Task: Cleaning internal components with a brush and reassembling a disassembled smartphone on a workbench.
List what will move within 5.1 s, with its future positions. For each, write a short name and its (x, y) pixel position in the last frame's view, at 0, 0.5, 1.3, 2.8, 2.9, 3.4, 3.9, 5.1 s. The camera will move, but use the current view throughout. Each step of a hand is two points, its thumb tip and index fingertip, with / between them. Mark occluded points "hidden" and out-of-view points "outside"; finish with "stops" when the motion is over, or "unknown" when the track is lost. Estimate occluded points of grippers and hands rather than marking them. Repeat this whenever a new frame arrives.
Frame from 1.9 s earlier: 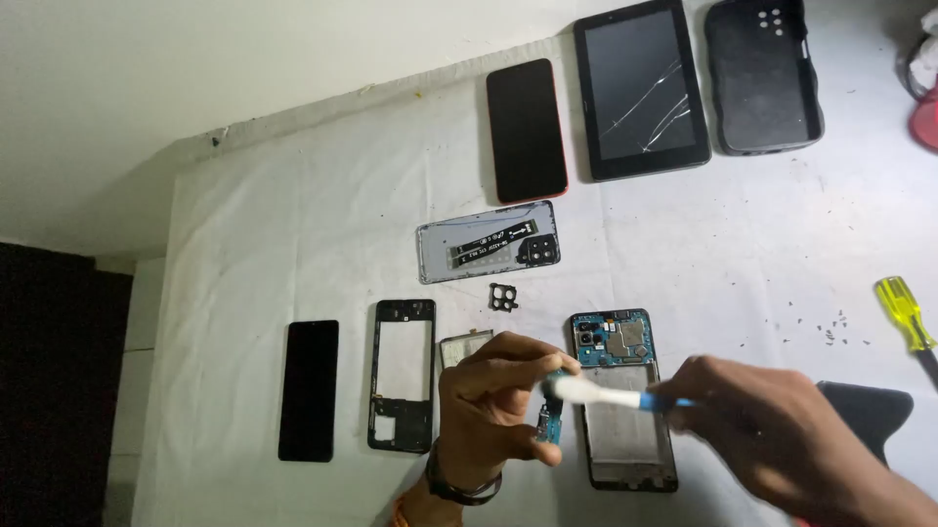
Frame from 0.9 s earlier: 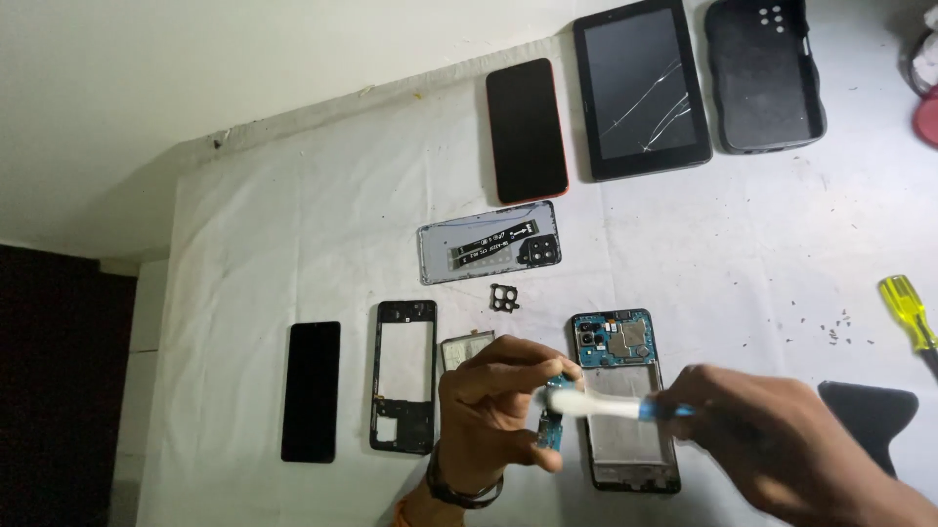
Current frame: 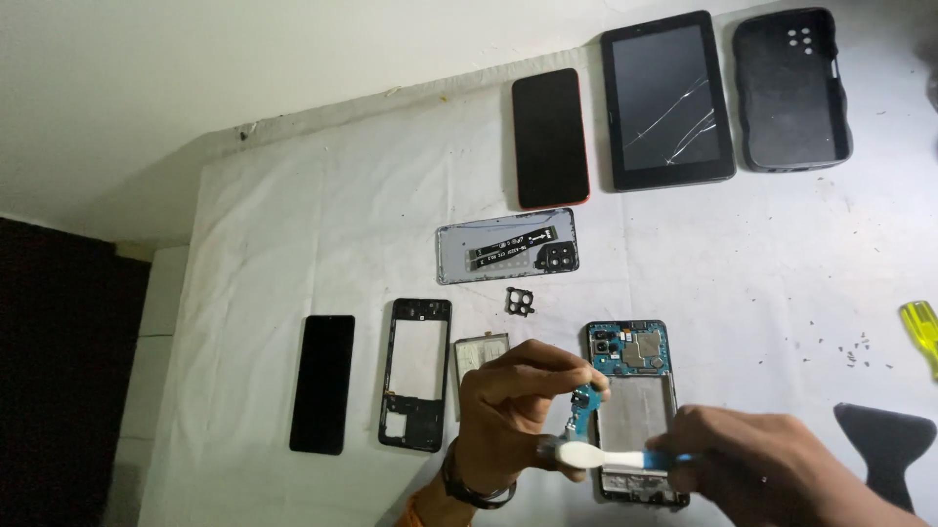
white and blue toothbrush: (658, 460) (655, 463) (660, 454) (682, 406) (692, 399) (705, 387) (704, 388) (669, 446)
small blue charging circuit board: (579, 419) (582, 418) (576, 415) (648, 441) (652, 438) (653, 417) (628, 398) (584, 404)
left hand: (578, 478)/(578, 372) (581, 475)/(584, 368) (578, 472)/(575, 371) (661, 491)/(642, 401) (661, 488)/(646, 402) (669, 441)/(660, 374) (647, 437)/(640, 359) (594, 448)/(598, 365)
right hand: (670, 469)/(671, 470) (666, 469)/(661, 471) (670, 465)/(666, 463) (651, 424)/(659, 439) (652, 422)/(623, 399) (655, 406)/(675, 426) (673, 398)/(647, 397) (656, 447)/(626, 466)

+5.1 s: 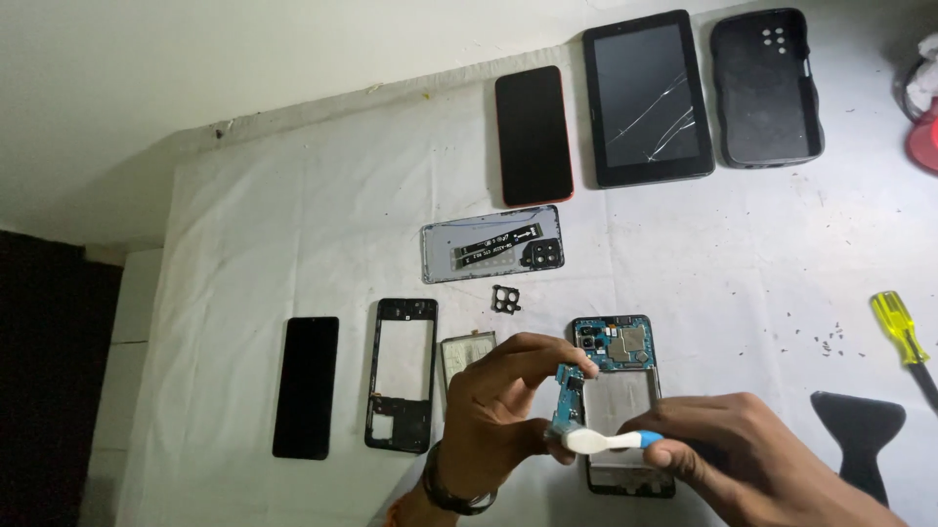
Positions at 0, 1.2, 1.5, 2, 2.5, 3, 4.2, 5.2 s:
white and blue toothbrush: (652, 439) (653, 436) (645, 457) (646, 463) (650, 458) (649, 457) (656, 436) (666, 424)
small blue charging circuit board: (567, 401) (581, 407) (580, 413) (588, 418) (582, 415) stops
left hand: (578, 445)/(581, 362) (578, 460)/(594, 368) (573, 455)/(595, 375) (574, 449)/(602, 382) (574, 459)/(596, 378) stops
right hand: (639, 441)/(611, 461) (648, 447)/(630, 456) (636, 469)/(619, 483) (636, 481)/(631, 484) (636, 468)/(616, 478) (642, 472)/(625, 476) (648, 449)/(644, 461) (662, 438)/(670, 452)

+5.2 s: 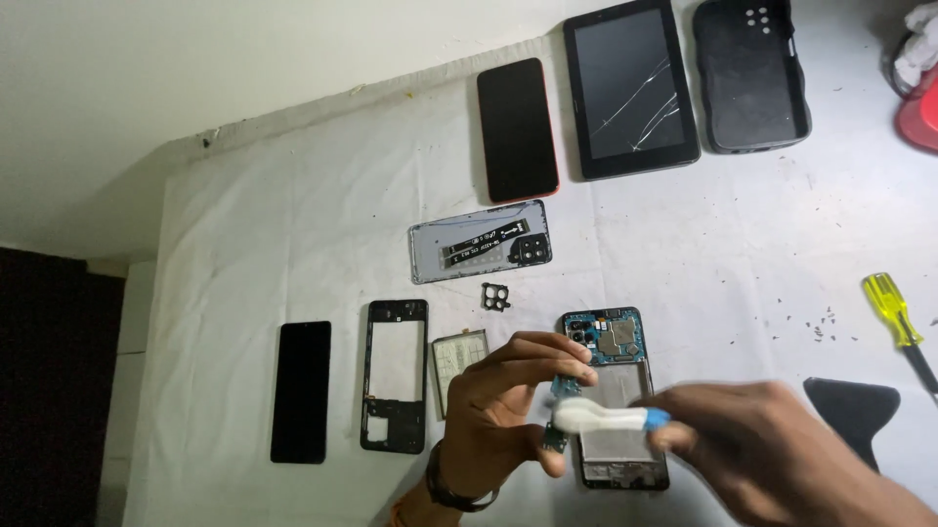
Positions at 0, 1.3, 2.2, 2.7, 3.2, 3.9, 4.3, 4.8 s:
white and blue toothbrush: (658, 419) (647, 450) (670, 390) (669, 400) (666, 395) (644, 441) (648, 427) (651, 428)
right hand: (653, 434)/(663, 447) (635, 471)/(621, 477) (662, 404)/(663, 419) (663, 415)/(677, 435) (662, 411)/(692, 434) (633, 450)/(619, 456) (642, 440)/(638, 443) (646, 439)/(658, 455)

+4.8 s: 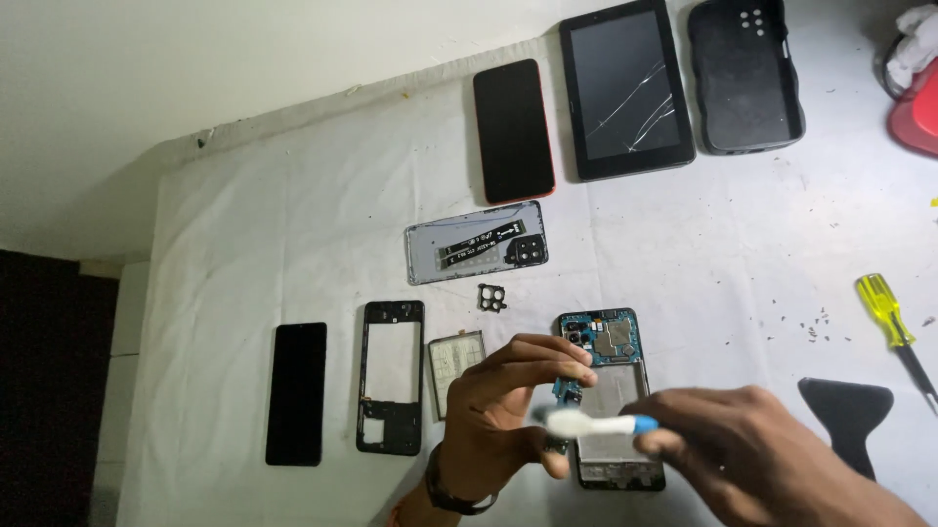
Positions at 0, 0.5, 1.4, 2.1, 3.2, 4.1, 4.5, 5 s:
white and blue toothbrush: (646, 425) (652, 422) (651, 417) (637, 437) (660, 374) (689, 373) (674, 373) (662, 377)
small blue charging circuit board: (564, 410) (559, 411) (560, 402) (564, 405) (620, 388) (585, 395) (592, 398) (620, 390)
left hand: (557, 465)/(576, 372) (556, 466)/(572, 371) (555, 459)/(569, 365) (560, 461)/(578, 367) (628, 423)/(610, 362) (604, 426)/(573, 356) (607, 426)/(583, 359) (631, 418)/(617, 358)
right hand: (642, 435)/(654, 451) (645, 435)/(655, 449) (644, 429)/(645, 443) (621, 446)/(613, 459) (626, 399)/(614, 399) (697, 353)/(653, 402) (647, 384)/(637, 409) (625, 405)/(631, 417)

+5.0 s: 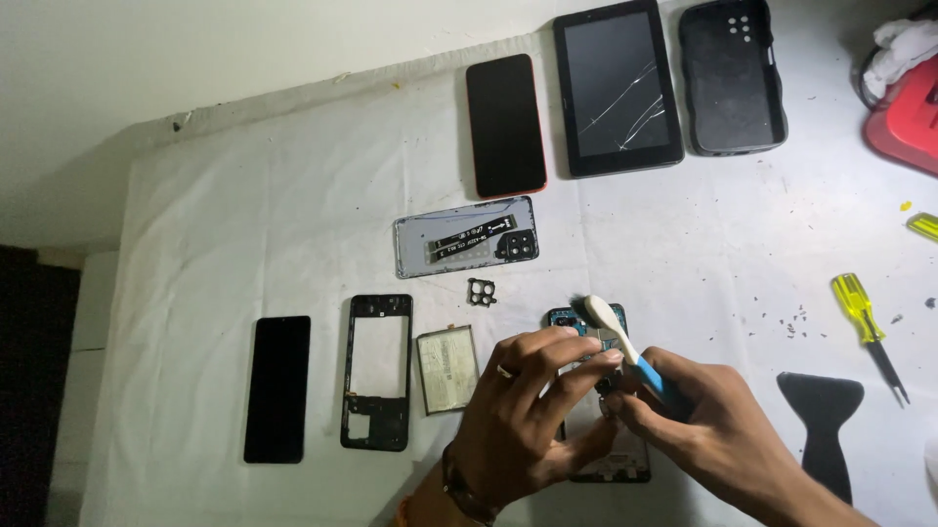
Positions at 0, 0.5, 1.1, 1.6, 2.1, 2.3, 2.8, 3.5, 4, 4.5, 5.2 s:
white and blue toothbrush: (649, 375) (713, 311) (781, 235) stops
small blue charging circuit board: (610, 386) (585, 368) (595, 376) (602, 383) (608, 406) (607, 425) (606, 461) stops
left hand: (623, 414)/(611, 354) (598, 394)/(578, 329) (613, 408)/(590, 335) (615, 409)/(591, 343) (594, 409)/(595, 379) (591, 422)/(589, 404) (582, 474)/(580, 451) (577, 425)/(567, 450) (569, 418)/(563, 449) (587, 446)/(571, 451) (590, 432)/(580, 442)
right hand: (613, 401)/(618, 413) (722, 310)/(670, 341) (784, 247)/(780, 225) (637, 381)/(627, 364) (637, 416)/(618, 407) (639, 440)/(630, 430) (634, 470)/(633, 475) (635, 471)/(646, 470) (636, 467)/(633, 461) (655, 466)/(662, 467) (642, 470)/(658, 469)

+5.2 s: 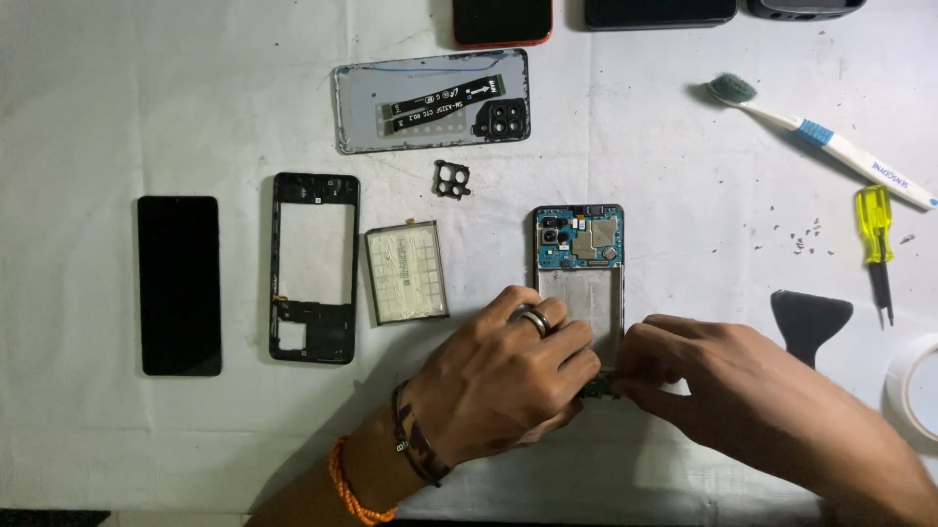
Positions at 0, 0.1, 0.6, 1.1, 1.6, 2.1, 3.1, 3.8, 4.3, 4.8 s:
small blue charging circuit board: (594, 385) (596, 385) (598, 385) (608, 398) (663, 369) (720, 263) (597, 325) stops
phone chassis with blue motherboard: (579, 299) (579, 299) (579, 299) (579, 299) (578, 300) (582, 244) (587, 236) stops
left hand: (582, 358)/(568, 368) (583, 348)/(562, 372) (580, 356)/(574, 358) (606, 380)/(591, 363) (587, 447)/(586, 344) (557, 330)/(574, 301) (585, 301)/(569, 316) (581, 298)/(562, 318) (577, 296)/(563, 325) (579, 306)/(562, 329)
right hand: (623, 391)/(640, 390) (625, 391)/(641, 391) (622, 406)/(617, 385) (642, 412)/(618, 420) (674, 368)/(668, 373) (748, 284)/(733, 260) (625, 330)/(616, 324) stops

